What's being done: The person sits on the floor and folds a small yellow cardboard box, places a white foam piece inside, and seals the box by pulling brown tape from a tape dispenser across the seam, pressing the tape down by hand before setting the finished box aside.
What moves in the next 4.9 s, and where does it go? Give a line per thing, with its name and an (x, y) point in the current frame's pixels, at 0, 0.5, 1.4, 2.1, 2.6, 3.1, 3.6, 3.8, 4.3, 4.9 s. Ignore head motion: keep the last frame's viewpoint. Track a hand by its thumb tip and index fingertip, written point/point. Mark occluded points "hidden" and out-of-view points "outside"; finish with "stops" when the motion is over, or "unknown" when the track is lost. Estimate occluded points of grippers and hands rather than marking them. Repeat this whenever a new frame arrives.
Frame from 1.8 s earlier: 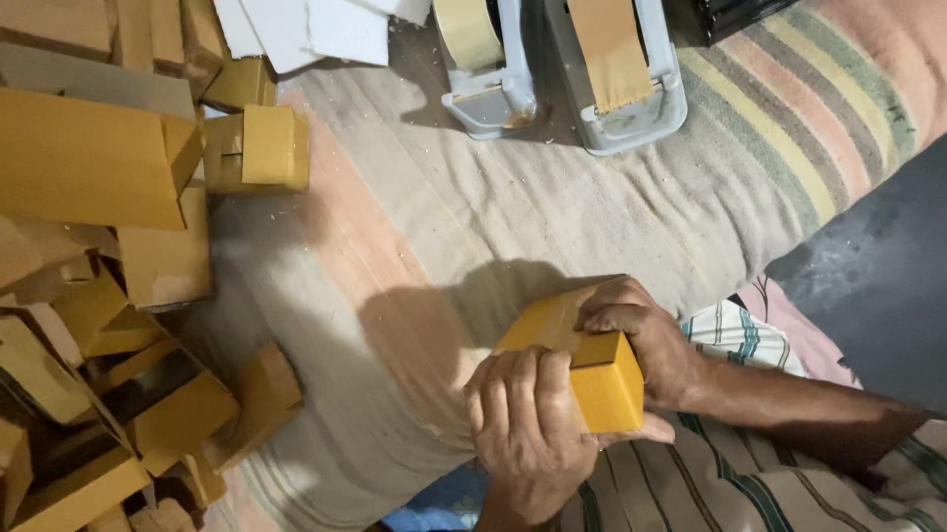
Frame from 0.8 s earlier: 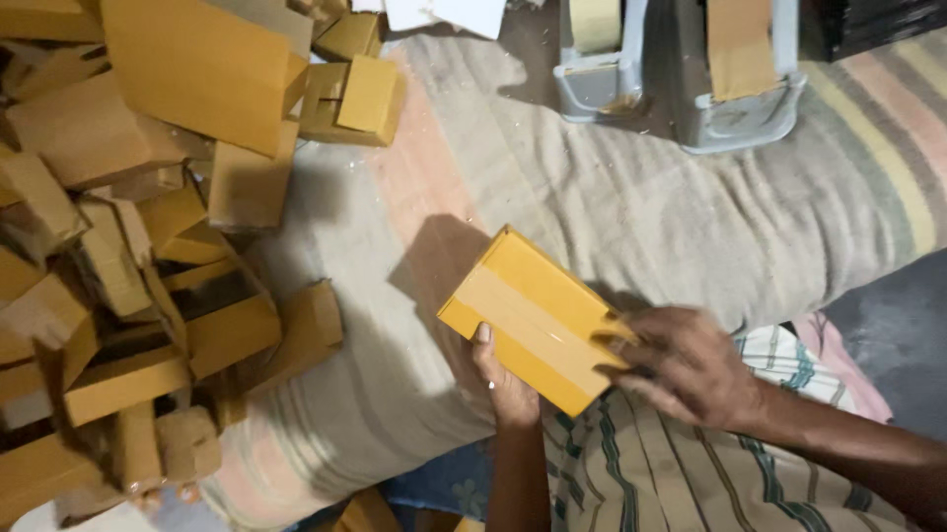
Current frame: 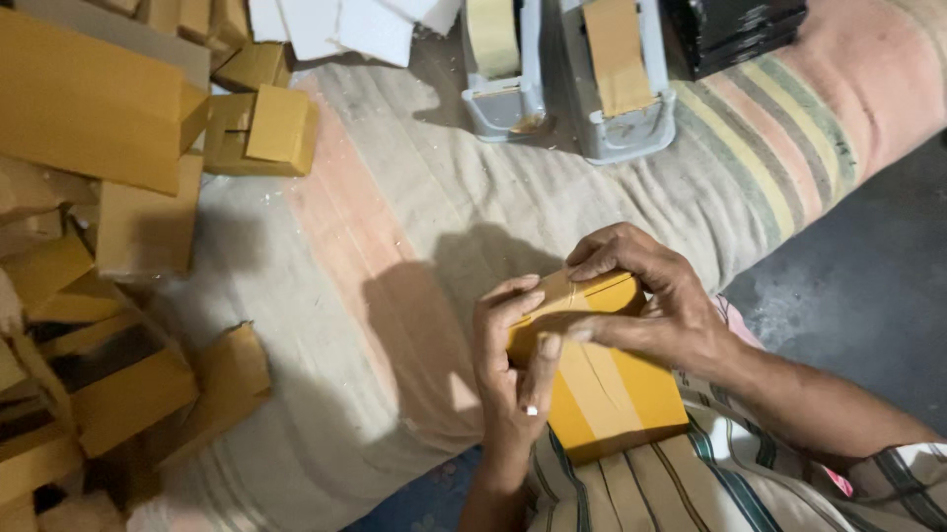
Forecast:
small yellow taped cardboard box: (599, 369) (600, 383) (604, 380) (587, 335) (564, 262) stops
short strip of brown tape: hidden hidden hidden hidden hidden hidden (628, 133) (629, 154) (630, 159) (656, 173)
left hand: (555, 331)/(536, 294) (546, 328)/(544, 314) (563, 320)/(548, 297) (526, 250)/(527, 251) (537, 161)/(557, 157) (625, 157)/(633, 125) (564, 115)/(632, 116) (582, 107)/(623, 104) (624, 106)/(627, 118) (671, 124)/(668, 112)
right hand: (574, 327)/(582, 281) (607, 291)/(588, 293) (596, 327)/(589, 285) (571, 238)/(571, 232) (695, 74)/(707, 56) (634, 48)/outside (651, 127)/(677, 94) (650, 145)/(666, 122) (654, 151)/(661, 167) (667, 177)/(666, 186)

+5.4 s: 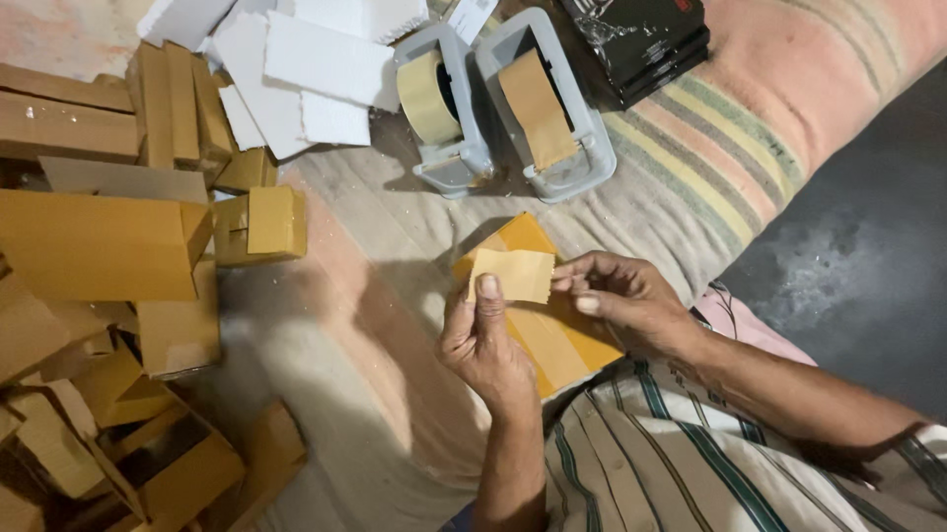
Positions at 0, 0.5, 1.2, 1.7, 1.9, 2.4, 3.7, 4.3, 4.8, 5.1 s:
small yellow taped cardboard box: (539, 307) (539, 307) (539, 307) (539, 307) (539, 309) (494, 294) (474, 324) (520, 396) (554, 410) (583, 371)
short strip of brown tape: (512, 275) (483, 265) (481, 247) (481, 246) (488, 245) (454, 272) (441, 336) (508, 417) (559, 404) (589, 397)
left hand: (488, 285)/(491, 270) (454, 293)/(441, 270) (459, 273)/(442, 255) (468, 275)/(428, 279) (480, 281)/(459, 272) (462, 302)/(413, 261) (423, 338)/(399, 331) (466, 433)/(424, 401) (585, 475)/(510, 390) (586, 476)/(515, 414)
right hand: (579, 302)/(563, 282) (517, 268)/(531, 273) (500, 241)/(506, 227) (512, 242)/(539, 201) (513, 279)/(536, 226) (474, 292)/(479, 234) (481, 287)/(481, 270) (517, 399)/(517, 351) (514, 482)/(486, 373) (449, 482)/(372, 463)

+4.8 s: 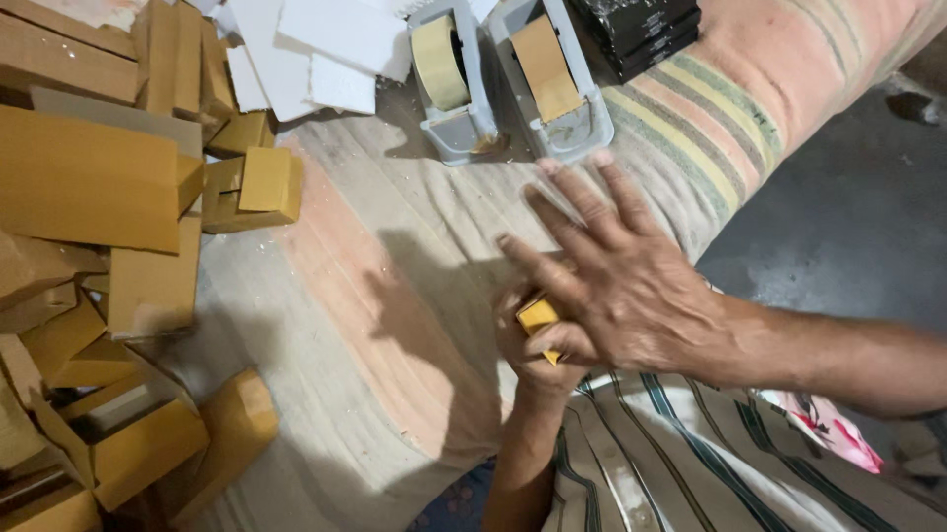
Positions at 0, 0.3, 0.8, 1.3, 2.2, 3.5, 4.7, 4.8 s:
small yellow taped cardboard box: (562, 313) (589, 286) (563, 300) (548, 303) (505, 275) (483, 346) (535, 277) (514, 278)
short strip of brown tape: (571, 296) (600, 291) (565, 306) (541, 308) hidden hidden hidden hidden
left hand: (602, 343)/(526, 270) (597, 364)/(527, 307) (605, 318)/(516, 278) (491, 330)/(494, 284) (568, 274)/(510, 205) (374, 392)/(404, 365) (456, 313)/(408, 294) (455, 275)/(405, 255)
right hand: (531, 344)/(508, 238) (456, 374)/(384, 330) (576, 258)/(551, 174) (595, 244)/(559, 225) (544, 265)/(529, 207) (525, 323)/(520, 289) (496, 200)/(489, 186) (472, 205)/(466, 191)

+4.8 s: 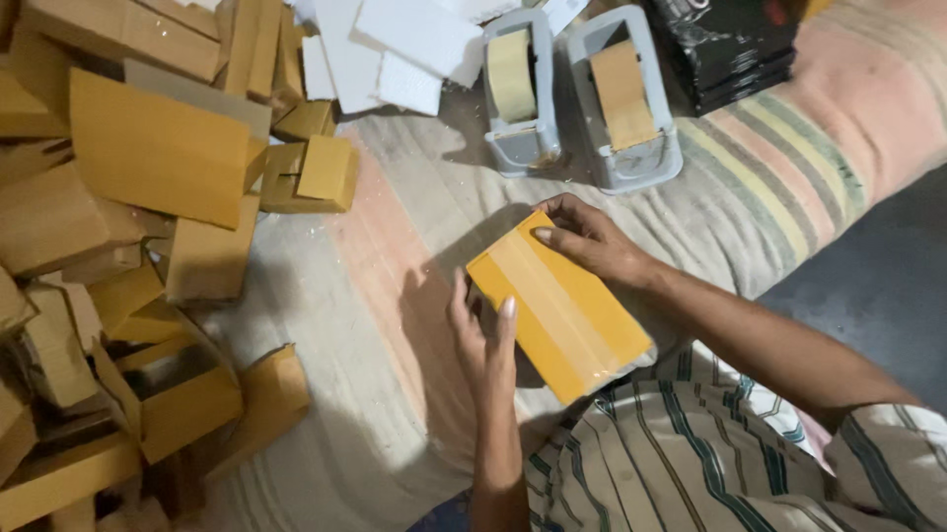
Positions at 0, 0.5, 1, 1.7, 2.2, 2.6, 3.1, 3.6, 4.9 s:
short strip of brown tape: hidden hidden hidden (651, 180) (651, 200) (651, 255) (506, 298) (503, 291) (506, 236)
left hand: (508, 303)/(460, 275) (593, 215)/(610, 201) (625, 194)/(637, 161) (648, 136)/(638, 134) (652, 160)/(641, 171) (642, 239)/(639, 219) (475, 295)/(479, 281) (478, 306)/(471, 281) (483, 262)/(482, 266)
right hand: (534, 235)/(528, 219) (655, 108)/(683, 62) (638, 92)/(677, 33) (659, 184)/(671, 177) (666, 194)/(663, 201) (661, 263)/(648, 251) (546, 336)/(538, 306) (545, 295)/(553, 292) (540, 230)/(554, 221)

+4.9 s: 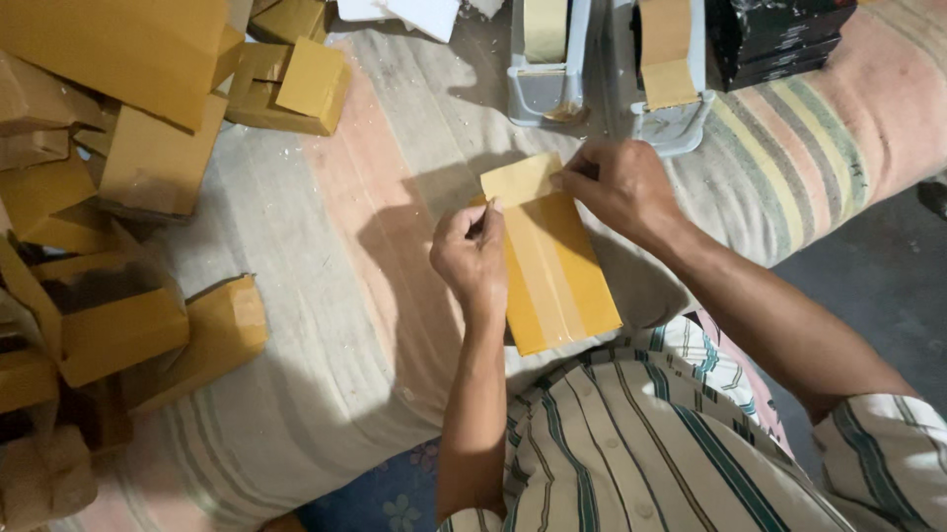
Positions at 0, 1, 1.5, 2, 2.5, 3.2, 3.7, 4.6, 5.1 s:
small yellow taped cardboard box: (547, 266) (542, 258) (522, 225) (503, 224) (500, 237) (524, 275) (534, 287) (527, 273) (511, 263)
short strip of brown tape: (522, 180) (509, 179) (516, 165) (486, 173) (497, 199) (541, 284) (538, 301) (523, 284) hidden
left hand: (494, 205)/(491, 209) (489, 196)/(465, 190) (519, 199)/(476, 160) (483, 203)/(453, 178) (469, 201)/(454, 224) (481, 284)/(454, 276) (482, 340)/(462, 294) (478, 312)/(480, 242) (560, 289)/(495, 200)
right hand: (559, 180)/(572, 174) (551, 174)/(558, 154) (518, 213)/(546, 136) (490, 213)/(516, 146) (485, 208)/(536, 190) (519, 291)/(566, 223) (618, 252)/(606, 219) (592, 282)/(571, 216) (539, 302)/(552, 241)

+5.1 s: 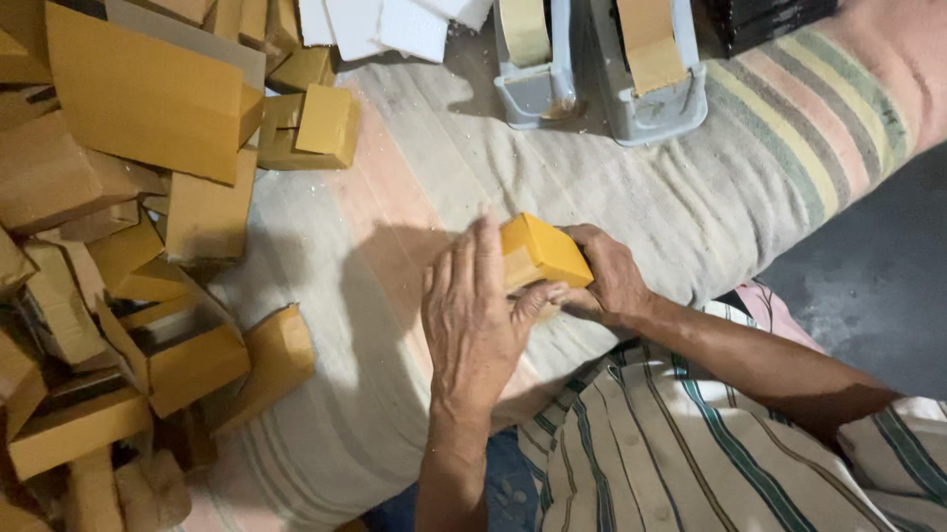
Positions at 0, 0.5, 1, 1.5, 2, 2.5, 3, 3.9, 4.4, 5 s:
small yellow taped cardboard box: (530, 263) (521, 288) (474, 287) (456, 295) (506, 223) (523, 219) (527, 208) (521, 214) (519, 212) (513, 216)
left hand: (560, 286)/(483, 208) (558, 332)/(467, 244) (368, 257)/(382, 246) (371, 278)/(389, 277) (439, 218)/(422, 212) (445, 217)/(442, 205) (475, 197)/(459, 176) (493, 175)/(487, 175) (540, 260)/(492, 199) (497, 286)/(453, 238)
right hand: (554, 300)/(562, 236) (545, 325)/(552, 249) (468, 263)/(476, 184) (439, 284)/(427, 227) (501, 213)/(503, 152) (481, 216)/(474, 170) (489, 217)/(483, 172) (495, 196)/(497, 180) (514, 258)/(505, 172) (562, 247)/(555, 149)

